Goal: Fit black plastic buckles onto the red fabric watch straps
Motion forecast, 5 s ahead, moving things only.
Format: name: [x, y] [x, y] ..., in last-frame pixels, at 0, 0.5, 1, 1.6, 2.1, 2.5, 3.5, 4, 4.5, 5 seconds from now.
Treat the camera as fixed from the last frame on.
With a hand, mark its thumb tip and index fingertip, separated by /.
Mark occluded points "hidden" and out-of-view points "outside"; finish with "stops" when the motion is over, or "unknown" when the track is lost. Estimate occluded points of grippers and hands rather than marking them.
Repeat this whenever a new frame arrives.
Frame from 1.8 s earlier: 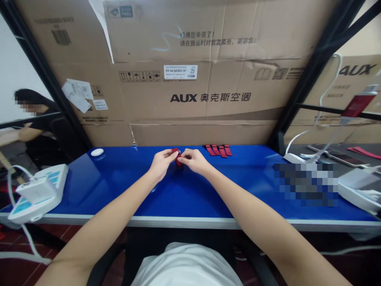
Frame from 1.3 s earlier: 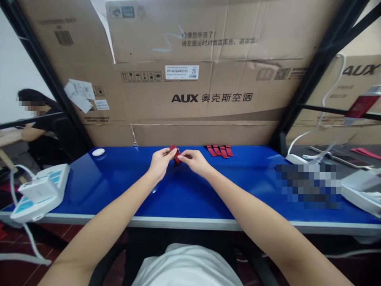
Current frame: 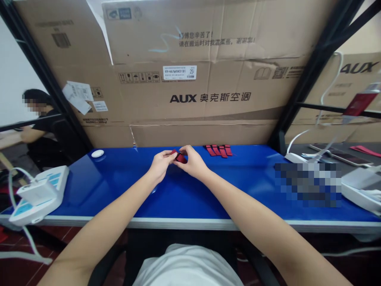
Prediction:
red fabric watch strap: [179, 157] [176, 158] [173, 164] [175, 160] [175, 160] [175, 160] [175, 160] [175, 160] [176, 166] [176, 166]
black plastic buckle: [180, 154] [182, 159] [177, 158] [174, 154] [174, 154] [174, 154] [174, 154] [174, 154] [179, 165] [178, 166]
left hand: [178, 153]/[176, 152] [170, 155]/[169, 152] [172, 167]/[172, 165] [173, 166]/[175, 162] [174, 167]/[169, 159] [174, 168]/[169, 159] [174, 168]/[170, 159] [175, 168]/[173, 159] [180, 170]/[177, 166] [183, 172]/[182, 166]
right hand: [176, 162]/[179, 153] [180, 163]/[178, 156] [190, 162]/[190, 162] [184, 167]/[184, 158] [175, 169]/[182, 157] [175, 168]/[182, 157] [175, 169]/[182, 157] [177, 168]/[182, 159] [182, 168]/[180, 162] [182, 167]/[184, 165]

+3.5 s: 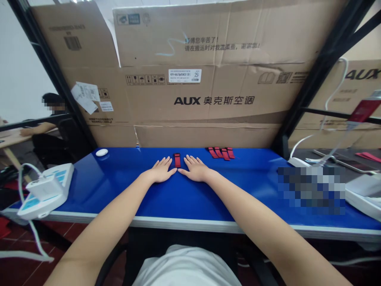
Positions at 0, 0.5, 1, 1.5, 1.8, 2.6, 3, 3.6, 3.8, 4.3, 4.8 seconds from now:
red fabric watch strap: [177, 161] [177, 161] [179, 166] [179, 167] [181, 166] [192, 161] [194, 149] [183, 170] [169, 167] [162, 156] [161, 161]
red fabric watch strap: [213, 153] [213, 153] [213, 153] [213, 153] [213, 153] [213, 153] [213, 153] [213, 153] [207, 154] [196, 158] [195, 159]
black plastic buckle: [177, 155] [177, 155] [182, 166] [181, 167] [182, 167] [186, 167] [182, 166] hidden hidden hidden hidden
left hand: [177, 168]/[172, 160] [177, 168]/[176, 160] [183, 171]/[180, 167] [186, 173]/[185, 167] [187, 172]/[184, 168] [188, 171]/[184, 167] [189, 166]/[187, 174] [185, 161]/[179, 169] [172, 159]/[169, 164] [174, 159]/[173, 159] [156, 161]/[155, 158]
right hand: [178, 169]/[184, 158] [179, 169]/[184, 160] [185, 169]/[183, 163] [185, 168]/[187, 166] [186, 163]/[186, 165] [192, 150]/[195, 154] [200, 141]/[203, 142] [184, 153]/[187, 154] [196, 154]/[195, 151] [194, 162]/[192, 157] [206, 161]/[198, 153]

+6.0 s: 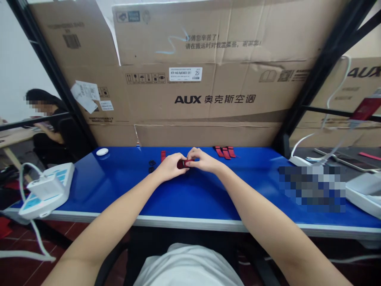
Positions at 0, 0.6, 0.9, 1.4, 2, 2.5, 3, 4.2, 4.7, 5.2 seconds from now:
red fabric watch strap: [184, 164] [193, 149] [200, 148] [184, 154] [167, 155] stops
red fabric watch strap: [219, 152] [219, 152] [219, 152] [219, 152] [212, 150] [195, 157] [187, 164] [195, 158] [205, 143] [182, 167]
black plastic buckle: [180, 164] [184, 162] hidden hidden hidden hidden [145, 166] stops
black plastic buckle: hidden hidden hidden hidden hidden [201, 154] [191, 163] [191, 165] [185, 169] hidden
left hand: [188, 169]/[187, 162] [190, 164]/[190, 170] [185, 164]/[185, 170] [183, 153]/[178, 161] [155, 158]/[150, 156] [167, 161]/[168, 158] [188, 170]/[188, 159] [195, 170]/[191, 165] [190, 169]/[188, 173] [185, 156]/[182, 163]
right hand: [187, 164]/[191, 165] [195, 146]/[196, 148] [208, 135]/[211, 138] [190, 148]/[192, 149] [203, 160]/[206, 156] [206, 160]/[198, 151] [192, 167]/[191, 163] [198, 151]/[201, 153] [211, 132]/[215, 136] [185, 151]/[188, 151]

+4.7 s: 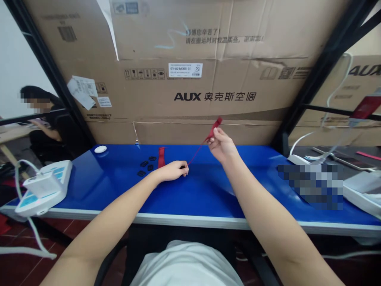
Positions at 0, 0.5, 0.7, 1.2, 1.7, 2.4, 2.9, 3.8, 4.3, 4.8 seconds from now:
red fabric watch strap: [205, 140] [181, 164] [169, 158] [167, 153] stops
red fabric watch strap: [225, 151] [225, 151] [225, 151] [219, 148] [188, 156] [185, 164] [185, 163] [192, 148] [197, 164] [174, 152]
black plastic buckle: [184, 167] hidden hidden hidden hidden [151, 163] [151, 163] [151, 163] [151, 163] hidden
black plastic buckle: [224, 147] [224, 147] [224, 147] [210, 151] [195, 154] [186, 163] [186, 163] [187, 160] [187, 159] hidden
left hand: [190, 167]/[188, 171] [184, 154]/[181, 160] [169, 150]/[167, 155] [161, 152]/[158, 153] [174, 161]/[177, 157] [189, 169]/[189, 164] [190, 167]/[191, 161] [194, 164]/[194, 160] [189, 155]/[188, 164] [162, 153]/[159, 152]
right hand: [211, 130]/[215, 134] [184, 149]/[188, 149] [192, 152]/[192, 151] [205, 156]/[211, 152] [199, 160]/[193, 153] [189, 165]/[189, 163] [189, 161]/[192, 161] [193, 150]/[195, 151] [194, 142]/[199, 144] [207, 151]/[211, 146]

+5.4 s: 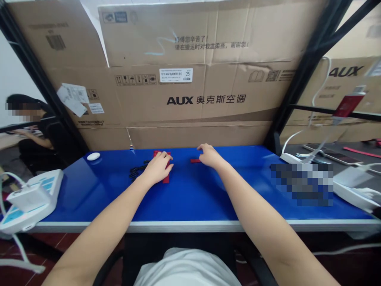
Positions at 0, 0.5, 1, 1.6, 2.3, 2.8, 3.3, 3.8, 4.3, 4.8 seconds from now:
red fabric watch strap: [196, 160] [183, 167] [182, 163] [184, 161] [182, 154] [216, 146] [210, 160] [190, 165] [189, 162] [186, 162]
black plastic buckle: [204, 157] [188, 166] [180, 163] [179, 163] [180, 165] [178, 166] [177, 161] [177, 159] [181, 162] [183, 161]
left hand: [172, 164]/[172, 160] [183, 171]/[183, 162] [186, 170]/[183, 163] [187, 169]/[184, 161] [187, 168]/[187, 164] [180, 168]/[181, 169] [176, 164]/[181, 161] [182, 160]/[179, 157] [183, 163]/[184, 155] [184, 164]/[181, 159]
right hand: [200, 157]/[197, 151] [190, 170]/[190, 166] [188, 166]/[186, 162] [188, 156]/[192, 158] [186, 155]/[188, 155] [228, 130]/[221, 138] [215, 148]/[216, 150] [187, 165]/[190, 165] [186, 161]/[187, 162] [185, 160]/[185, 159]

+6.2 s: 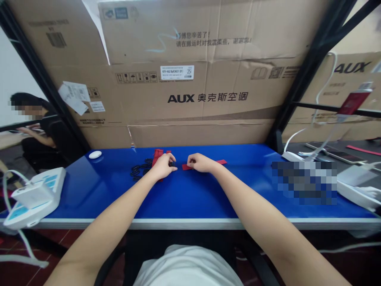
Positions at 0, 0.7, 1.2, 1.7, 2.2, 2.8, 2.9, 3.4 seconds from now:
red fabric watch strap: [199, 165] [189, 162] [185, 162] [186, 164] [188, 163] [177, 157] [174, 155] [178, 157]
black plastic buckle: [171, 164] [181, 161] [181, 162] [183, 164] [186, 162] [169, 153] [173, 152] [180, 156]
left hand: [179, 169]/[175, 162] [183, 161]/[184, 157] [186, 165]/[183, 160] [186, 163]/[184, 161] [186, 167]/[187, 164] [170, 147]/[166, 151] [173, 147]/[169, 150] [181, 154]/[181, 153]
right hand: [191, 166]/[189, 166] [187, 160]/[189, 162] [184, 159]/[185, 159] [186, 162]/[188, 163] [193, 162]/[190, 154] [189, 155]/[189, 153] [185, 159]/[184, 155] [179, 160]/[183, 164]

